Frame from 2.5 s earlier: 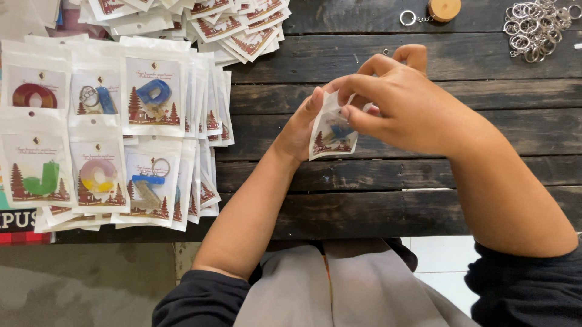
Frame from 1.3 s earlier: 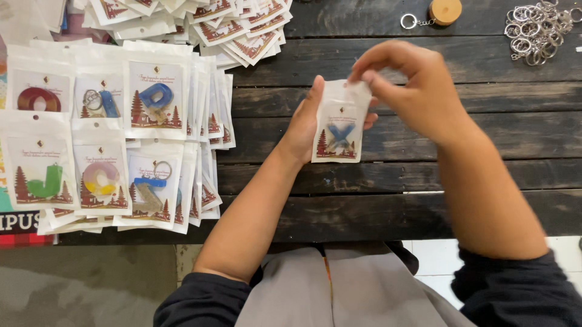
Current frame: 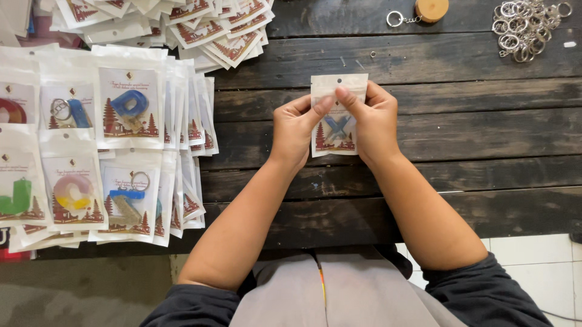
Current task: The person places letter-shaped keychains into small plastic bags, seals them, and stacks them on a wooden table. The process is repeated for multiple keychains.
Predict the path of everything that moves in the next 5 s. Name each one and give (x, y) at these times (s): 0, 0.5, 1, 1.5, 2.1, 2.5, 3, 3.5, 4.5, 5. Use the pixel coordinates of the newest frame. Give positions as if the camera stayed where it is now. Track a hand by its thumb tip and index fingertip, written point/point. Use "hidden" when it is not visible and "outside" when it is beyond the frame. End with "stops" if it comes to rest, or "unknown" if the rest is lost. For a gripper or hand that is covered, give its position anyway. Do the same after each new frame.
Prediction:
white pouch with blue X keychain: (336, 116) (333, 116) (328, 115) (330, 113) (331, 110) (331, 110) (328, 105) (207, 100) outside outside
left hand: (336, 97)/(335, 92) (338, 100)/(327, 88) (323, 92)/(325, 91) (316, 86)/(320, 86) (308, 86)/(312, 84) (307, 84)/(313, 82) (306, 98)/(300, 81) (133, 189)/(109, 157) outside outside
right hand: (334, 87)/(339, 88) (348, 87)/(341, 86) (338, 89)/(339, 92) (350, 85)/(350, 89) (359, 85)/(357, 85) (361, 86)/(360, 85) (362, 85)/(360, 83) (231, 75)/(229, 68) (12, 76)/(3, 63) (91, 66)/(88, 60)

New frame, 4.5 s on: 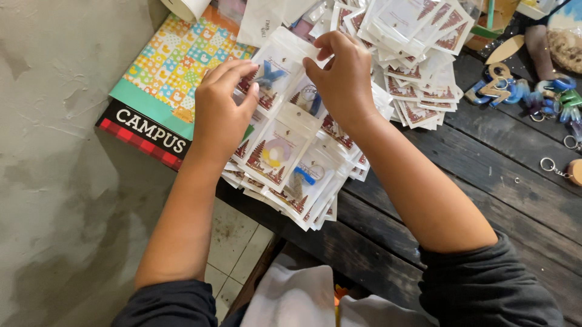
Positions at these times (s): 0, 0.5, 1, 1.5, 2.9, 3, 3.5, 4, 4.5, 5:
white pouch with temple print: hidden hidden hidden (427, 98) (453, 194) (450, 203) (445, 220) stops
blue and tan Z keychain: hidden hidden (502, 89) (502, 89) hidden hidden hidden hidden hidden (513, 92)
left hand: (253, 83)/(257, 66) (297, 101)/(300, 83) (461, 153)/(477, 137) (447, 138)/(448, 104) (438, 214)/(451, 212) (432, 223)/(443, 221) (431, 251)/(435, 239) (431, 247)/(436, 239) (487, 196)/(499, 191) (488, 112)/(509, 89)
right hand: (308, 61)/(314, 51) (379, 91)/(381, 86) (446, 137)/(441, 129) (444, 98)/(457, 88) (455, 224)/(470, 222) (453, 233)/(472, 232) (452, 252)/(470, 242) (462, 255)/(475, 240) (501, 213)/(505, 201) (515, 119)/(525, 98)

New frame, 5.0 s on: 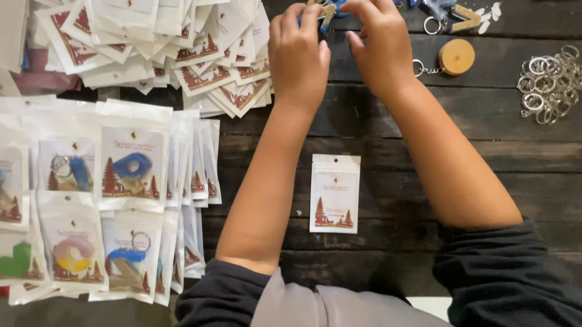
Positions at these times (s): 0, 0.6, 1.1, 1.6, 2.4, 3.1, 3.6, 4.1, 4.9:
blue and tan Z keychain: (326, 12) (335, 10) (346, 63) (352, 154) (342, 179) (359, 162) (360, 162) (366, 158) (359, 165)
left hand: (321, 44)/(319, 10) (329, 23)/outside (341, 63)/(345, 48) (341, 134)/(353, 126) (335, 163)/(338, 152) (330, 179)/(325, 155) (333, 169)/(329, 169) (337, 162)/(353, 152) (321, 153)/(360, 142)
right hand: (353, 39)/(344, 11) (346, 19)/(336, 2) (353, 58)/(353, 49) (360, 144)/(364, 128) (347, 171)/(348, 157) (370, 155)/(372, 143) (374, 154)/(374, 143) (380, 153)/(383, 143) (370, 160)/(377, 149)

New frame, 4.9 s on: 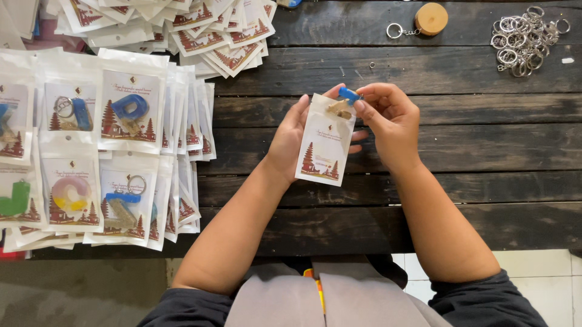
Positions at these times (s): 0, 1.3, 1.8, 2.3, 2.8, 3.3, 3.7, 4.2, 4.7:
blue and tan Z keychain: (344, 103) (373, 119) (374, 121) (370, 120) (362, 106) (359, 84) (346, 89) (336, 106) (338, 112)
left hand: (308, 96)/(344, 87) (313, 99)/(344, 94) (320, 101)/(349, 96) (316, 99)/(345, 95) (310, 99)/(348, 98) (311, 98)/(351, 100) (311, 99)/(355, 101) (311, 100)/(354, 104) (306, 99)/(348, 94)
right hand: (355, 100)/(360, 91) (348, 102)/(350, 103) (339, 113)/(348, 112) (341, 118)/(344, 119) (356, 84)/(352, 85) (374, 67)/(375, 62) (362, 79)/(367, 77) (347, 100)/(353, 90) (355, 108)/(359, 102)

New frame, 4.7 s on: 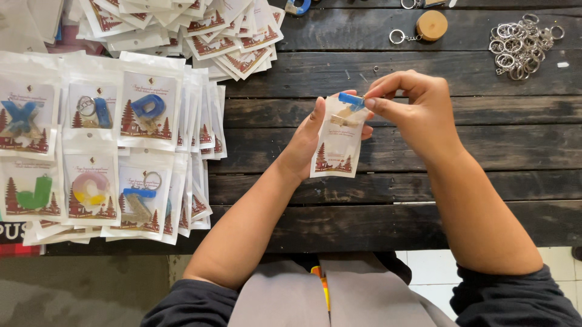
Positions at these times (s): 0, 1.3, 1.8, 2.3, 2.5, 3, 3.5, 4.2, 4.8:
white pouch with temple print: (339, 136) (337, 139) (334, 140) (332, 127) (331, 125) (339, 125) (341, 129) (337, 129) (336, 127)
blue and tan Z keychain: (348, 110) (339, 145) (335, 153) (331, 142) (330, 138) (339, 139) (341, 142) (337, 142) (336, 140)
left hand: (318, 98)/(357, 94) (322, 101)/(359, 98) (321, 101)/(364, 108) (300, 90)/(337, 84) (301, 85)/(336, 90) (335, 101)/(337, 104) (337, 104)/(338, 109) (346, 106)/(340, 105) (338, 101)/(337, 103)
right hand: (364, 107)/(368, 100) (341, 139)/(348, 137) (335, 136)/(348, 145) (366, 82)/(365, 74) (350, 108)/(354, 97) (351, 94)/(351, 96) (338, 101)/(348, 105) (350, 96)/(348, 110) (351, 92)/(348, 106)

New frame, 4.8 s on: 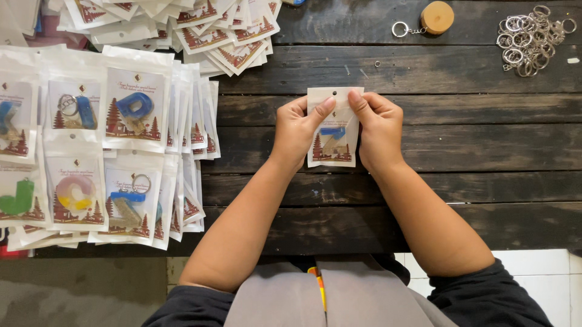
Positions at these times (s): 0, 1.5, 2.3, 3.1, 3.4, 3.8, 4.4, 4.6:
white pouch with temple print: (334, 127) (339, 116) (334, 111) (91, 101) (73, 100) (72, 105) stops
blue and tan Z keychain: (333, 141) (338, 131) (330, 126) (87, 120) (72, 117) (70, 121) stops
left hand: (336, 100)/(335, 102) (317, 94)/(320, 91) (310, 108)/(305, 92) (100, 169)/(40, 138) (94, 159)/(37, 138) (90, 161)/(37, 144) (73, 180)/(60, 163) (209, 136)/(212, 120)
right hand: (349, 90)/(346, 105) (370, 87)/(369, 88) (365, 93)/(367, 89) (104, 71)/(103, 51) (89, 71)/(83, 54) (92, 85)/(84, 63) (124, 79)/(118, 68) (200, 64)/(196, 65)

